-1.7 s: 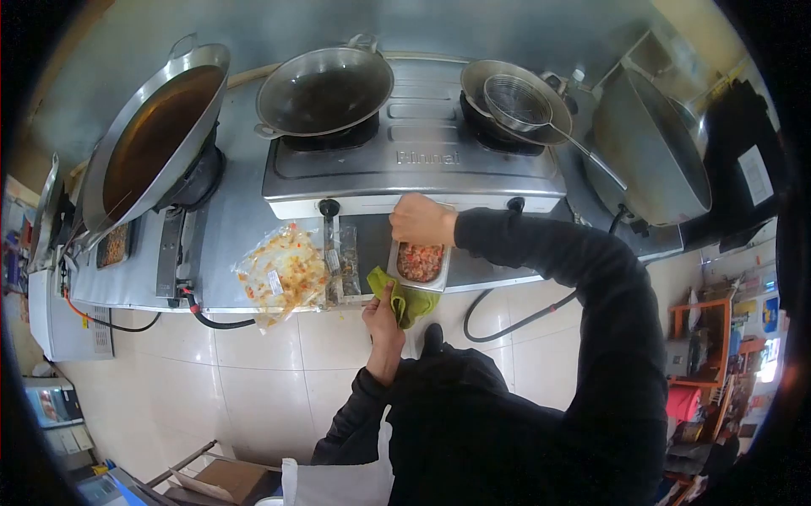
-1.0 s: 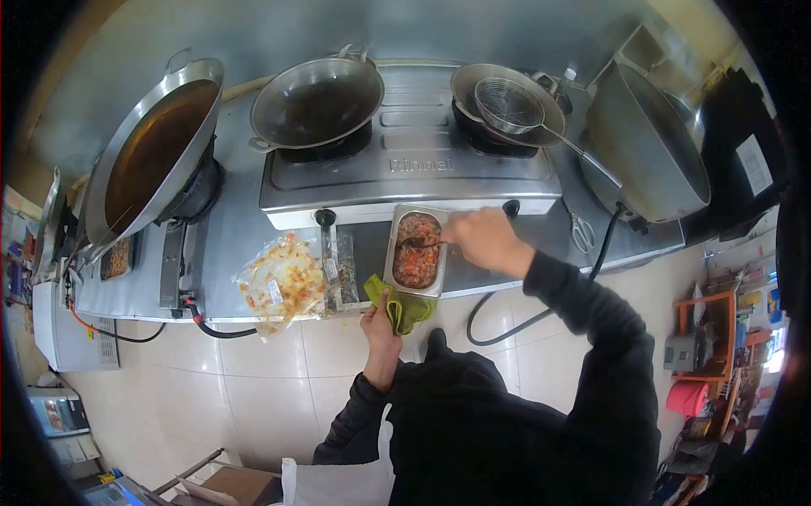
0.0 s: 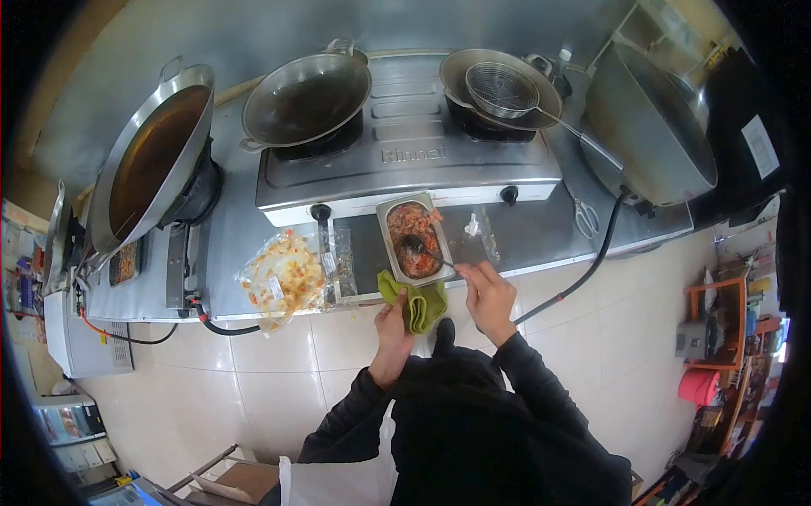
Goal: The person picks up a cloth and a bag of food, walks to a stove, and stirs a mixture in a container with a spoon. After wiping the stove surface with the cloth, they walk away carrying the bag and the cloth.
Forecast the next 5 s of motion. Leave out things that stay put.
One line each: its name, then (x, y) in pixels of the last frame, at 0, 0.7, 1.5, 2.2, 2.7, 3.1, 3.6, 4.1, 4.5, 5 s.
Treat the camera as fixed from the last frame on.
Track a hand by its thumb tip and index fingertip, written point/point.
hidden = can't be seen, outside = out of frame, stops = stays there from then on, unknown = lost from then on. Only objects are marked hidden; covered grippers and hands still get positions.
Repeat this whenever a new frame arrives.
green cloth: (416, 301) (415, 301) (413, 301) (409, 300) (408, 298) (408, 299) (400, 299) (381, 296) (411, 299) (389, 301)
dark metal spoon: (430, 254) (447, 231) (433, 244) (432, 238) (442, 249) (446, 252) (434, 246) (430, 243) (422, 257) (426, 213)
left hand: (402, 292)/(406, 290) (404, 293)/(405, 290) (403, 292)/(404, 289) (395, 289)/(399, 288) (390, 288)/(395, 288) (390, 288)/(395, 287) (382, 284)/(386, 285) (360, 286)/(368, 281) (399, 292)/(398, 284) (375, 293)/(376, 288)
right hand: (469, 275)/(463, 269) (479, 264)/(475, 255) (469, 272)/(457, 259) (443, 231)/(442, 230) (460, 252)/(452, 251) (463, 259)/(456, 255) (471, 259)/(464, 254) (477, 249)/(466, 244) (469, 247)/(455, 246) (458, 200)/(452, 199)

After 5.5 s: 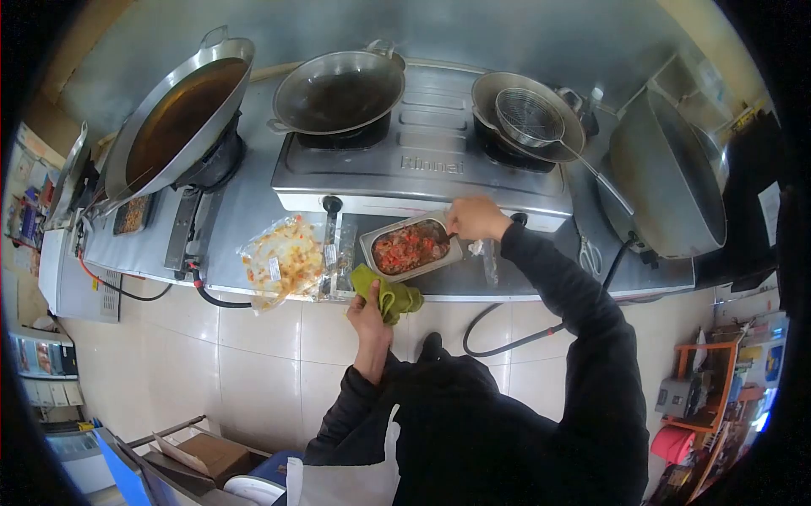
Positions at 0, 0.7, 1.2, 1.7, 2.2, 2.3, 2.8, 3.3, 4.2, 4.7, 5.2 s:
dark metal spoon: (450, 235) (452, 247) (452, 245) (412, 236) (417, 245) (425, 241) (412, 233) (440, 240) (451, 241) (414, 233) (411, 248)
left hand: (376, 284)/(376, 281) (364, 271)/(367, 273) (363, 279)/(366, 280) (364, 281)/(366, 278) (365, 284)/(369, 280) (365, 284)/(369, 280) (365, 276)/(367, 273) stops
right hand: (458, 228)/(456, 230) (470, 248)/(462, 248) (474, 241)/(467, 242) (457, 250)/(444, 242) (462, 251)/(449, 245) (467, 247)/(456, 240) (434, 241)/(434, 240) (453, 233)/(447, 236) (474, 239)/(467, 240) (453, 233)/(445, 231) (452, 240)/(440, 237)

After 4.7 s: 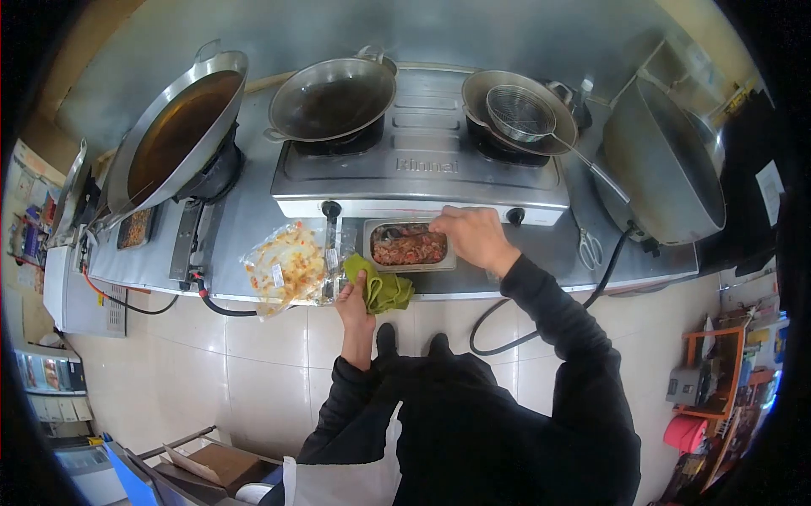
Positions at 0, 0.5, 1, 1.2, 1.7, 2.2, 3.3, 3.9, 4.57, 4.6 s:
dark metal spoon: (411, 231) (409, 246) (399, 236) (407, 235) (430, 233) (451, 248) (418, 240) (412, 236) (438, 237) (437, 235)
right hand: (449, 230)/(441, 228) (448, 236)/(436, 235) (416, 244)/(420, 246) (423, 233)/(427, 235) (449, 245)/(452, 245) (463, 245)/(459, 245) (456, 240)/(449, 241) (463, 241)/(448, 235) (463, 241)/(459, 236) (457, 244)/(454, 240)

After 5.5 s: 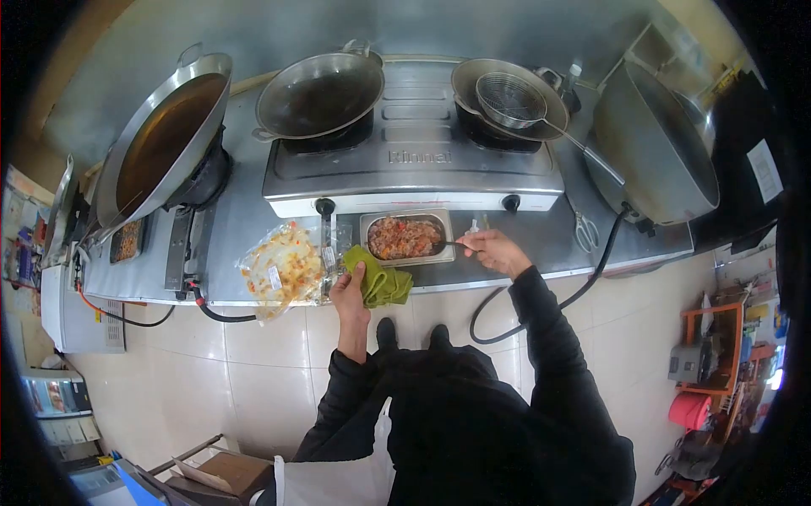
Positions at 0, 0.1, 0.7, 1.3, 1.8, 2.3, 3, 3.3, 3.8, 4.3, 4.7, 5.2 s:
dark metal spoon: (452, 243) (451, 243) (448, 245) (407, 232) (433, 222) (442, 244) (454, 247) (454, 247) (445, 236) (409, 234) (412, 223) (422, 211)
right hand: (466, 241)/(459, 242) (468, 241)/(461, 242) (465, 244)/(458, 245) (450, 231)/(441, 227) (477, 227)/(468, 221) (454, 238)/(454, 240) (469, 247)/(461, 247) (469, 246)/(462, 248) (472, 234)/(463, 235) (442, 237)/(431, 231) (451, 233)/(441, 221) (461, 217)/(454, 212)

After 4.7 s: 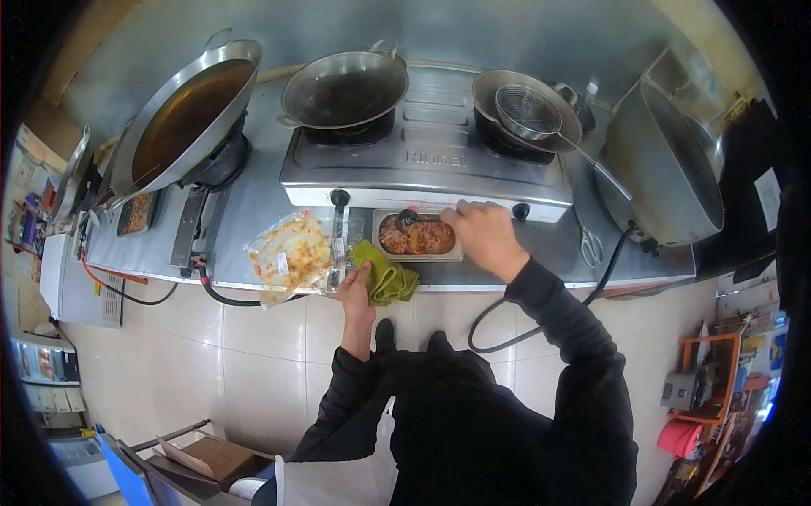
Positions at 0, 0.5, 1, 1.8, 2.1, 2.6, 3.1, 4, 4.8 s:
dark metal spoon: (426, 218) (435, 207) (449, 217) (436, 236) (418, 232) (441, 241) (422, 239) (417, 241) (444, 242)
right hand: (462, 230)/(454, 218) (473, 216)/(466, 211) (484, 230)/(480, 228) (473, 237)/(465, 234) (453, 231)/(444, 225) (476, 241)/(466, 237) (460, 240)/(451, 237) (462, 241)/(448, 236) (478, 249)/(473, 246)

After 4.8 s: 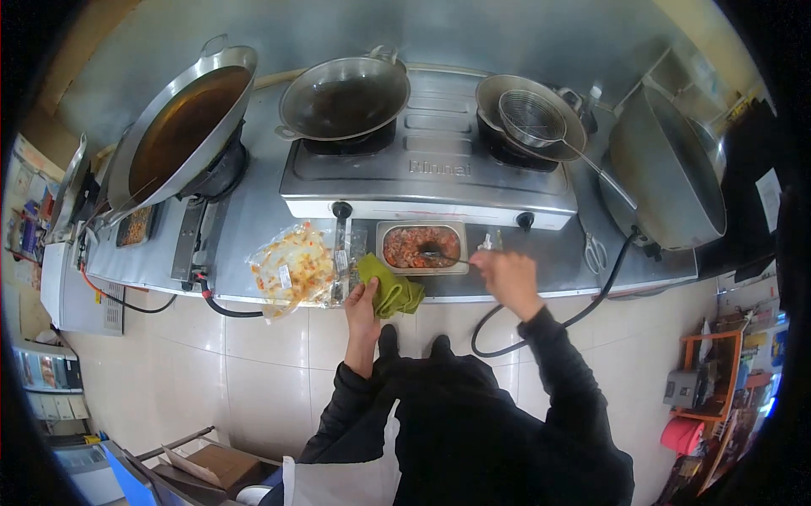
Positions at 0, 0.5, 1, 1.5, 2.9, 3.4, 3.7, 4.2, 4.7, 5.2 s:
green cloth: (392, 288) (389, 291) (378, 301) (387, 284) (536, 286) (540, 287) (486, 310) (452, 310) (531, 302) (526, 319)
rectangular steel container of meat mixture: (422, 248) (422, 247) (423, 248) (422, 246) (567, 265) (574, 255) stops
dark metal spoon: (450, 257) (456, 254) (436, 261) (600, 267) stops
left hand: (373, 280)/(377, 277) (369, 283)/(374, 280) (351, 297)/(361, 291) (373, 267)/(375, 263) (537, 281)/(535, 279) (530, 283)/(531, 281) (466, 306)/(470, 294) (436, 308)/(440, 297) (532, 341)/(532, 323) (486, 263)/(490, 256)
right hand: (484, 264)/(479, 261) (489, 264)/(485, 262) (470, 270)/(470, 265) (475, 247)/(469, 245) (605, 256)/(597, 269) (643, 249)/(633, 251) (543, 277)/(541, 272) (526, 295)/(528, 284) (558, 304)/(534, 291) (557, 318)/(540, 302)

